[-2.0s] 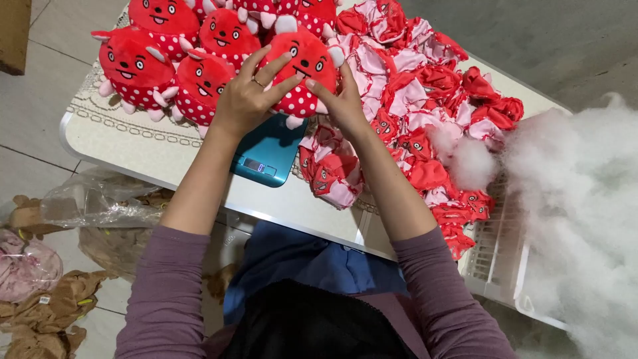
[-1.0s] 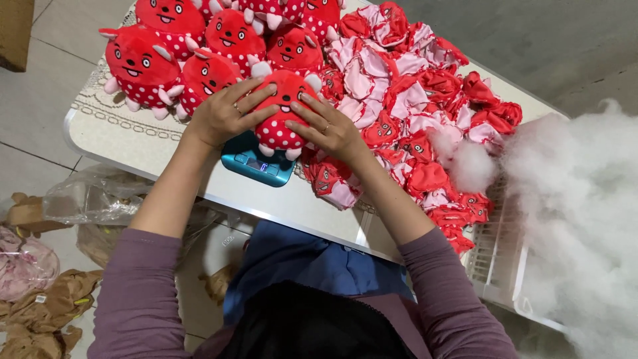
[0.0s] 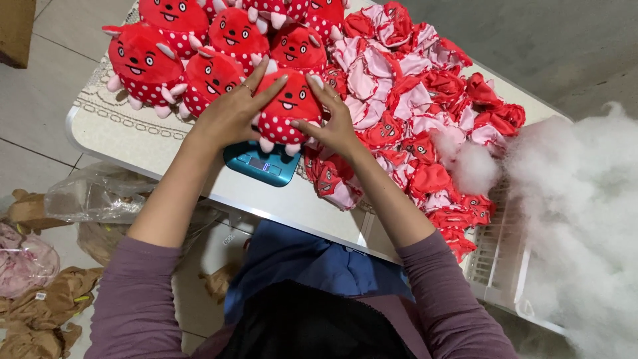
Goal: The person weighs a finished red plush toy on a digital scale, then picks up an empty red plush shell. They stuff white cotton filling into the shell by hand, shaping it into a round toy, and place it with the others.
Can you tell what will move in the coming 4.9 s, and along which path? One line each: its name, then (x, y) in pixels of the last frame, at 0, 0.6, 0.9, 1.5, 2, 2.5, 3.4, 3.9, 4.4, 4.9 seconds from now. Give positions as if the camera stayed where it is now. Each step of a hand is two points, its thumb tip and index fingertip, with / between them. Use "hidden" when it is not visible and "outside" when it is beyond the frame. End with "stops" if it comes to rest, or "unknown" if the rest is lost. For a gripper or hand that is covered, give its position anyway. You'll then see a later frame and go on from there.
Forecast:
left hand: (258, 138)/(285, 76) (276, 122)/(277, 64) (280, 117)/(277, 65) (279, 117)/(275, 78) (246, 120)/(245, 71) (226, 109)/(230, 73) (206, 69)/(188, 47) (274, 92)/(271, 75) (274, 88)/(266, 65) (219, 61)/(192, 13)
right hand: (294, 122)/(309, 75) (285, 127)/(309, 81) (288, 120)/(309, 77) (288, 120)/(306, 80) (289, 121)/(307, 79) (288, 123)/(295, 86) (287, 122)/(293, 84) (285, 124)/(293, 87) (291, 115)/(306, 75) (384, 79)/(393, 61)

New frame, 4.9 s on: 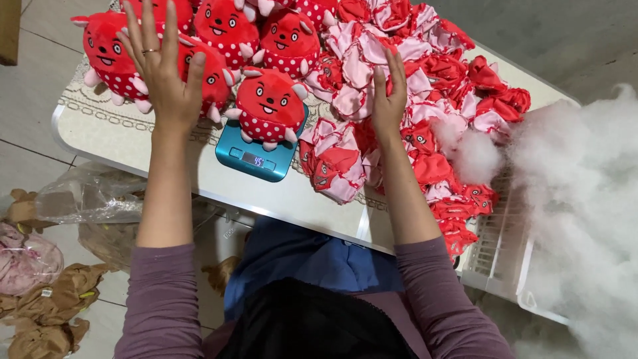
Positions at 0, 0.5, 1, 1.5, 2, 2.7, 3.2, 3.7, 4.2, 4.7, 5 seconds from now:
red polka-dot plush toy: (268, 107) (268, 107) (274, 108) (290, 43) (317, 6) (321, 8) (315, 43) (303, 15) (290, 51) (325, 14) (330, 9)
left hand: (200, 54)/(169, 3) (209, 59)/(168, 2) (281, 121)/(264, 55) (287, 62)/outside (307, 16)/outside (325, 41)/outside (274, 70)/(274, 67) (300, 28)/outside (297, 60)/(277, 24) (288, 31)/(280, 20) (287, 4)/outside
right hand: (378, 66)/(388, 46) (378, 70)/(387, 50) (293, 117)/(309, 78) (310, 57)/(323, 24) (326, 25)/(343, 2) (327, 17)/outside (317, 60)/(348, 29) (314, 23)/outside (297, 65)/(314, 39) (335, 24)/(352, 12) (343, 16)/(359, 3)

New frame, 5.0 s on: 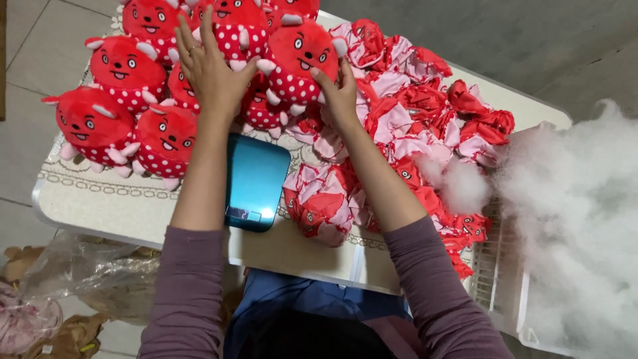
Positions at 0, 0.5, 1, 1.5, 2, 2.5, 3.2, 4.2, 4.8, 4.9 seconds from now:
red polka-dot plush toy: (300, 62) (298, 66) (296, 47) (278, 31) (250, 7) (252, 18) (274, 28) stops
red polka-dot plush toy: (235, 26) (242, 27) (238, 23) (181, 5) (184, 12) stops
left hand: (258, 58)/(204, 7) (255, 70)/(238, 11) (261, 60)/(233, 5) (210, 45)/outside (194, 59)/(178, 3) (261, 59)/(256, 16) (309, 91)/(315, 52) (373, 113)/(374, 89) (365, 142)/(369, 120) (367, 144)/(373, 121)
right hand: (313, 69)/(329, 50) (309, 72)/(330, 53) (312, 56)/(329, 50) (298, 48)/(317, 44) (267, 27)/(301, 14) (265, 46)/(298, 15) (303, 84)/(314, 51) (369, 130)/(380, 105) (387, 116)/(397, 100) (386, 118)/(401, 103)

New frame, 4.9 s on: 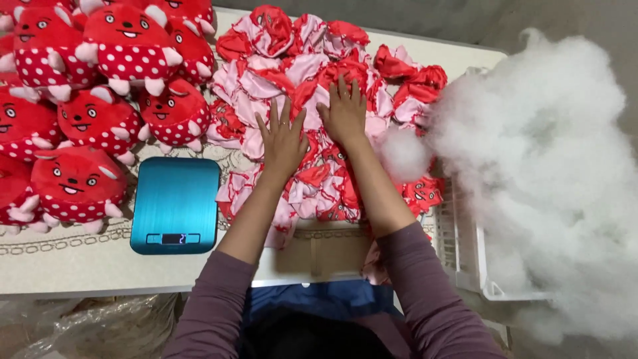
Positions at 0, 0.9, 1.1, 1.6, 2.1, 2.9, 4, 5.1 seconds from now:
empty red and pink plush shell: (315, 110) (324, 112) (315, 120) (357, 94) (308, 117) (311, 126) (299, 116) (307, 121)
left hand: (305, 136)/(304, 110) (317, 116)/(301, 101) (290, 107)/(290, 104) (273, 110)/(279, 112) (302, 123)/(302, 121) (292, 126)/(293, 116) (290, 107)/(284, 123) (287, 107)/(292, 113)
right hand: (317, 104)/(330, 84) (345, 100)/(340, 97) (346, 103)/(342, 100) (387, 100)/(380, 98) (320, 122)/(316, 112) (315, 128)/(320, 105) (317, 118)/(311, 118) (321, 104)/(326, 99)

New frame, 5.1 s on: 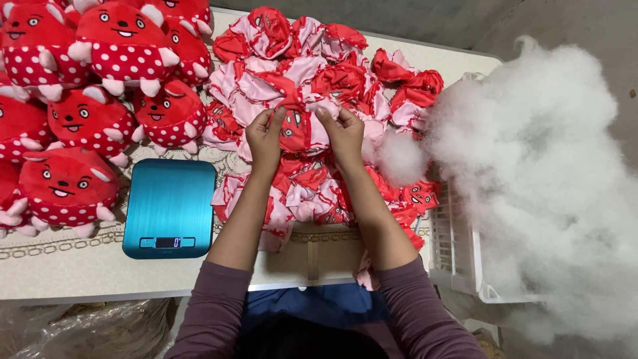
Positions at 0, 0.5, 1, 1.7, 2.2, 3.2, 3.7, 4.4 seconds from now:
empty red and pink plush shell: (301, 124) (297, 115) (305, 113) (300, 110) (307, 128) (296, 118) (299, 125) (302, 131)
left hand: (281, 110)/(286, 115) (284, 107)/(286, 110) (284, 119)/(282, 88) (296, 120)/(307, 110) (300, 112)/(297, 102) (268, 113)/(266, 88) (285, 112)/(284, 110) (283, 112)/(295, 119)
right hand: (316, 107)/(321, 101) (301, 131)/(297, 131) (307, 130)/(313, 133) (308, 116)/(313, 103) (329, 104)/(331, 94) (314, 113)/(312, 109) (329, 108)/(325, 107) (304, 116)/(311, 107)

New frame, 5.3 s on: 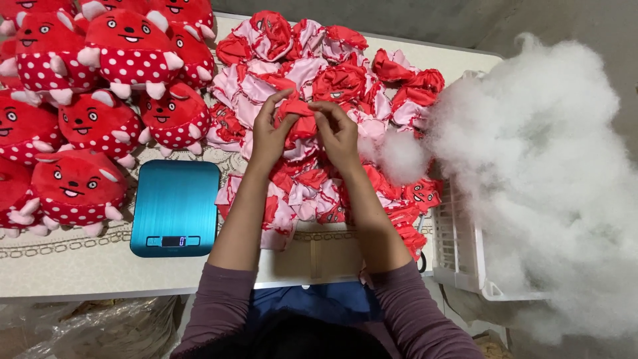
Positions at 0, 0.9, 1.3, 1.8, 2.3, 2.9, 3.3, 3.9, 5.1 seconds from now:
empty red and pink plush shell: (299, 128) (296, 159) (298, 153) (303, 149) (311, 143) (308, 137) (315, 145) (315, 147) (313, 131)
left hand: (297, 111)/(287, 85) (303, 128)/(306, 124) (289, 114)/(290, 114) (290, 110)/(304, 109) (311, 124)/(313, 111) (304, 117)/(303, 106) (302, 121)/(310, 117) (316, 126)/(312, 119) (311, 144)/(307, 122)
right hand: (316, 111)/(309, 104) (307, 127)/(308, 120) (306, 129)/(311, 122) (321, 115)/(325, 118) (321, 117)/(327, 110) (311, 123)/(323, 115) (327, 116)/(337, 117) (322, 129)/(324, 117) (321, 116)/(327, 112)

